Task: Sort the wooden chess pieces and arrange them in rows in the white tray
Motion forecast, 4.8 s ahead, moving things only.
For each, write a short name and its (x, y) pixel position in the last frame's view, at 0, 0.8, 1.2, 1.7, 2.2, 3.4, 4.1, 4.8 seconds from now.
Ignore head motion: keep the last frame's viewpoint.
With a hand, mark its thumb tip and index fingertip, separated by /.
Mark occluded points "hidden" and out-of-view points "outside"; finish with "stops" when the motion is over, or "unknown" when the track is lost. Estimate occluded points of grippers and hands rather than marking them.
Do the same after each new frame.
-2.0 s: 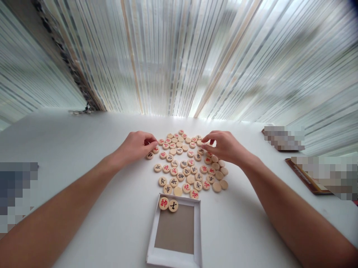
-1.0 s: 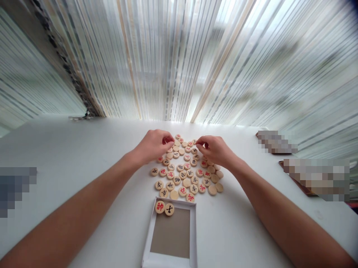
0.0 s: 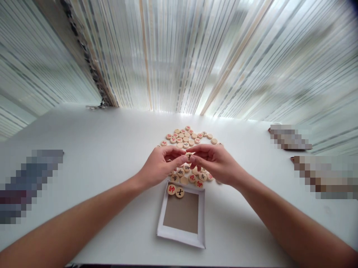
round wooden chess piece with black 士 character: (190, 157) (189, 164) (193, 160) (195, 161) (196, 165) (194, 159) (194, 160) (198, 169)
left hand: (191, 157)/(189, 155) (192, 170)/(192, 170) (193, 168)/(192, 164) (193, 172)/(194, 164) (195, 182)/(198, 169) (192, 173)/(195, 160) (191, 172)/(193, 166) (194, 179)/(201, 172)
right hand: (187, 160)/(186, 156) (189, 172)/(190, 169) (193, 168)/(190, 162) (191, 177)/(193, 164) (191, 174)/(195, 171) (195, 169)/(192, 161) (195, 166)/(191, 173) (189, 181)/(196, 180)

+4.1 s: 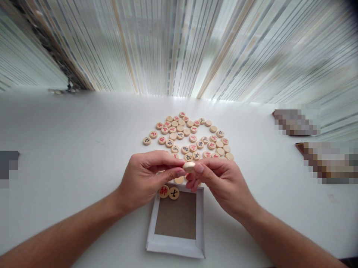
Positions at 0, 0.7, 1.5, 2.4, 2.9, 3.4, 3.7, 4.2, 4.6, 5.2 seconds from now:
round wooden chess piece with black 士 character: (189, 167) (195, 177) (192, 174) (190, 173) (182, 187) (175, 192) stops
left hand: (186, 173)/(188, 166) (190, 183)/(198, 173) (187, 183)/(195, 170) (184, 174)/(191, 174) (167, 155)/(173, 154) (168, 158)/(174, 159) stops
right hand: (191, 167)/(186, 176) (183, 189)/(192, 183) (187, 181)/(190, 182) (188, 186)/(186, 168) (181, 193)/(181, 186) (174, 200)/(172, 192) stops

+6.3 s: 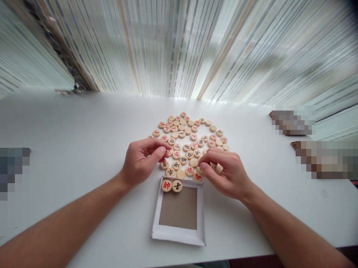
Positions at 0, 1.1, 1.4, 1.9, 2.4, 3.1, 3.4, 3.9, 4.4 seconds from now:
round wooden chess piece with red 士 character: (194, 129) (194, 129) (194, 129) (194, 129) (195, 127) (182, 132) (176, 135) (177, 138) (179, 139)
left hand: (166, 149)/(171, 151) (166, 138)/(171, 140) (162, 111)/(166, 113) (162, 108)/(163, 108) (150, 110)/(153, 110) (170, 126)/(170, 126) (177, 138)/(176, 135) (178, 141)/(179, 138) (178, 142)/(181, 139)
right hand: (203, 164)/(202, 171) (204, 159)/(205, 169) (208, 149)/(209, 161) (221, 132)/(217, 141) (193, 127)/(196, 131) (180, 132)/(180, 131) (178, 136)/(175, 133) (177, 142)/(177, 139) (176, 146)/(180, 139)

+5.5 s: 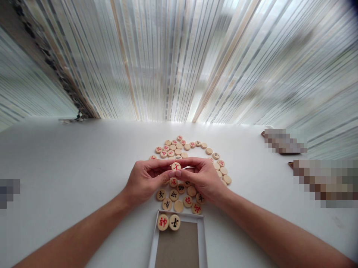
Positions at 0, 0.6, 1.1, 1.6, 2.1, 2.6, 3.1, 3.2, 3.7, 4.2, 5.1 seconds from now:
round wooden chess piece with red 士 character: (176, 167) (179, 171) (176, 168) (177, 168) (178, 169) (177, 167) (179, 171) (179, 170) (178, 171) (180, 173) (177, 170)
right hand: (175, 175)/(174, 162) (176, 172)/(180, 170) (175, 175)/(175, 165) (175, 180)/(177, 166) (175, 171)/(176, 169) (178, 170)/(175, 160) (174, 174)/(172, 167) (174, 172)/(172, 167) (178, 169)/(170, 166) (174, 182)/(173, 173) (176, 172)/(169, 164)

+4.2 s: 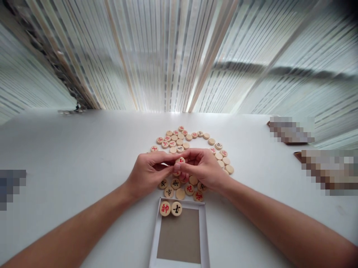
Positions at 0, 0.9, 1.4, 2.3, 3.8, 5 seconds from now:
round wooden chess piece with red 士 character: (181, 162) (178, 158) (177, 157) (176, 156) (178, 158) (181, 162)
left hand: (181, 167)/(184, 154) (179, 163)/(178, 153) (177, 159)/(175, 153) (180, 162)/(179, 148) (179, 165)/(183, 151) (181, 166)/(186, 157)
right hand: (174, 170)/(174, 162) (176, 160)/(169, 153) (176, 161)/(173, 151) (177, 162)/(174, 150) (174, 164)/(175, 160) (174, 169)/(180, 168)

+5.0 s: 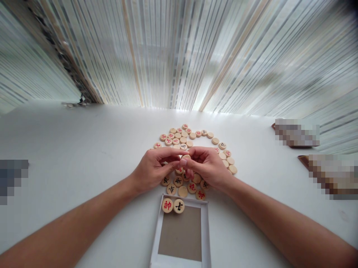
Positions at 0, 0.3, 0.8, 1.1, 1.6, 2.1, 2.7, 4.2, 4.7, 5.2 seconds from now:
round wooden chess piece with red 士 character: (186, 159) (186, 158) (183, 155) (184, 155) (182, 155) (181, 159) (200, 189) (189, 209) stops
left hand: (185, 164)/(190, 155) (185, 164)/(189, 155) (183, 161)/(188, 151) (183, 160)/(189, 149) (179, 157)/(182, 150) (182, 160)/(182, 153) (177, 164)/(182, 169) (174, 187)/(175, 195) stops
right hand: (179, 167)/(184, 165) (181, 164)/(182, 165) (186, 153)/(178, 161) (188, 150)/(179, 158) (179, 167)/(178, 151) (179, 163)/(173, 152) (200, 195)/(199, 187) (195, 217)/(191, 219) stops

